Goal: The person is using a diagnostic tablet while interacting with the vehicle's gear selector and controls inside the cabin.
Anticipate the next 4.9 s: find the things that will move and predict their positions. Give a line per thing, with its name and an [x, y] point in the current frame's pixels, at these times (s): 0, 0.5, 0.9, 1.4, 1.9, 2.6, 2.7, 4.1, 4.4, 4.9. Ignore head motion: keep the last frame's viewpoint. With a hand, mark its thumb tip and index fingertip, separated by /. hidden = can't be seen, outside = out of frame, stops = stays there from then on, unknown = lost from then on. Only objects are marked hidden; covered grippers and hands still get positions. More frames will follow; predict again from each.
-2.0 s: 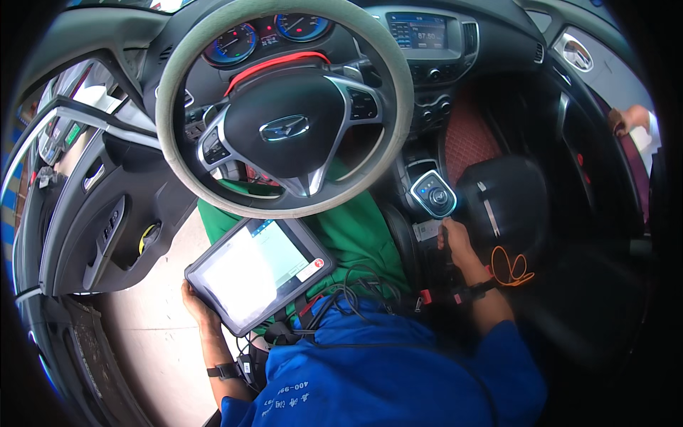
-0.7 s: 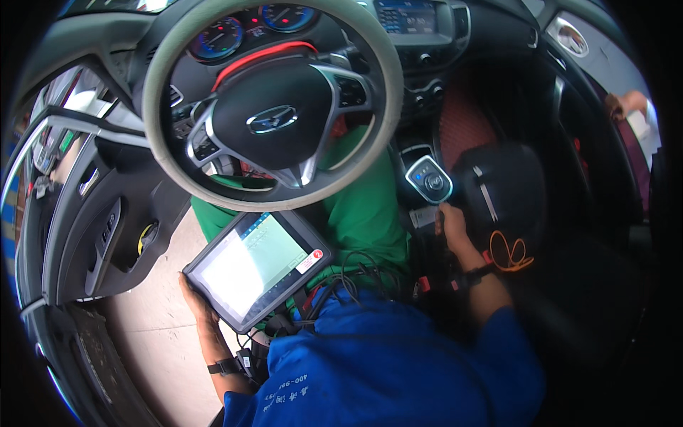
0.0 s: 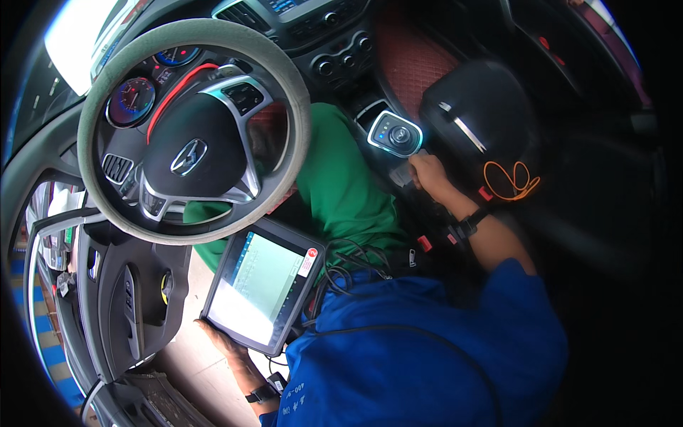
black diagnostic tablet: [263, 286] [268, 280] [273, 286] [274, 293] [280, 305] [272, 272] [269, 273] [275, 271] stops
left hand: [194, 318]/[209, 301] [200, 299]/[217, 283] [208, 315]/[217, 289] [225, 342]/[216, 310] [235, 366]/[214, 338] [205, 310]/[203, 279] [200, 309]/[202, 279] [188, 295]/[209, 281] [189, 294]/[210, 280] [184, 295]/[198, 278]
right hand: [412, 156]/[413, 173] [416, 154]/[417, 170] [415, 152]/[416, 169] [416, 153]/[417, 170] [416, 151]/[417, 167] [413, 151]/[413, 168] [411, 149]/[412, 167] [411, 150]/[413, 166] [400, 142]/[403, 158] [394, 141]/[399, 156]

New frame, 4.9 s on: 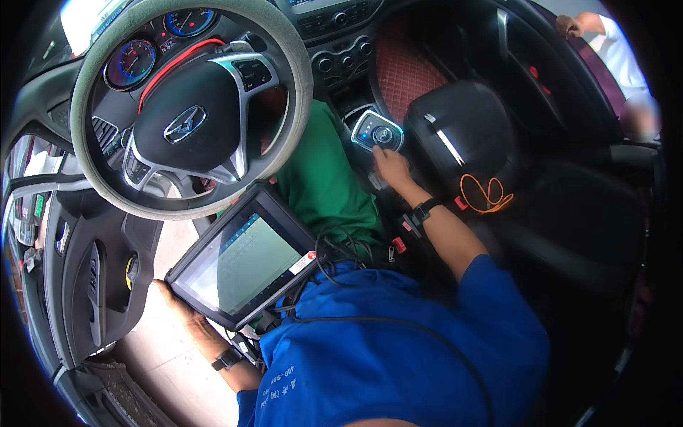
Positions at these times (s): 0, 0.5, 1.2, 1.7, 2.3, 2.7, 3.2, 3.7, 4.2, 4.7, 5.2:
left hand: [152, 278]/[167, 262] [156, 279]/[174, 265] [158, 278]/[180, 265] [158, 278]/[179, 265] [159, 278]/[181, 266] [158, 277]/[181, 264] [158, 277]/[181, 265] [158, 278]/[181, 265] [152, 281]/[168, 264] stops
right hand: [376, 144]/[378, 160] [377, 146]/[383, 159] [378, 146]/[385, 158] [378, 146]/[385, 157] [378, 146]/[385, 156] [378, 145]/[385, 156] [378, 146]/[386, 156] [377, 145]/[385, 157] [373, 149]/[382, 161] [383, 164]/[389, 169] [383, 156]/[387, 166]

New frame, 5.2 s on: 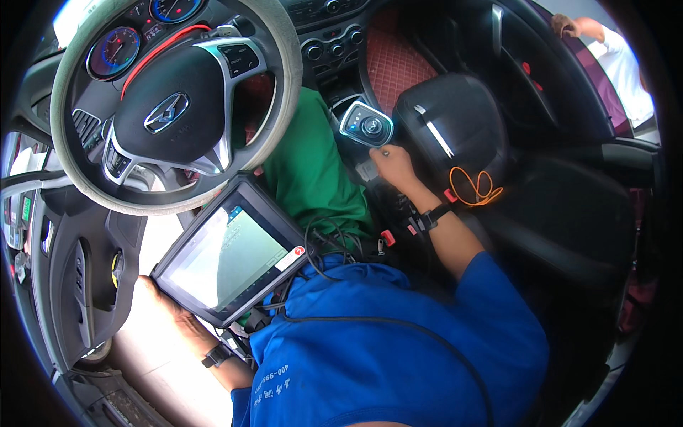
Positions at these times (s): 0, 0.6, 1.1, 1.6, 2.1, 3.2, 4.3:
black diagnostic tablet: [229, 254] [237, 250] [246, 248] stops
left hand: [137, 276]/[151, 259] [143, 263]/[163, 253] [151, 249]/[179, 241] stops
right hand: [372, 148]/[376, 158] [374, 146]/[379, 140] [304, 229]/[296, 224] [312, 236]/[300, 190] [330, 215]/[325, 167] [322, 217]/[318, 187] [321, 217]/[317, 189]

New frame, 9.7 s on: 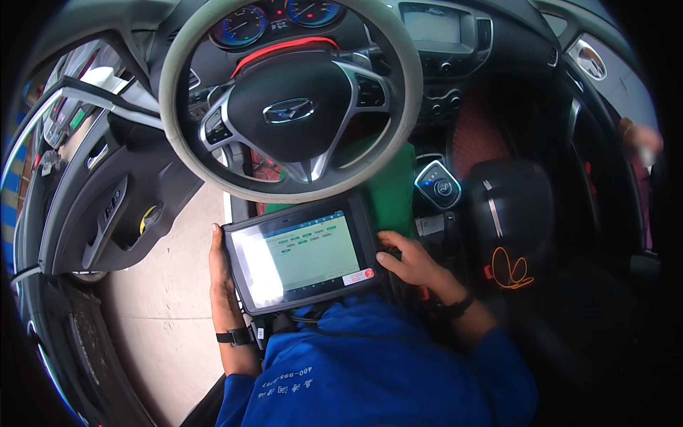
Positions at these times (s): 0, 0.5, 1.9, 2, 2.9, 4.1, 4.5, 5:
left hand: [217, 220]/[245, 223] [229, 221]/[249, 223] stops

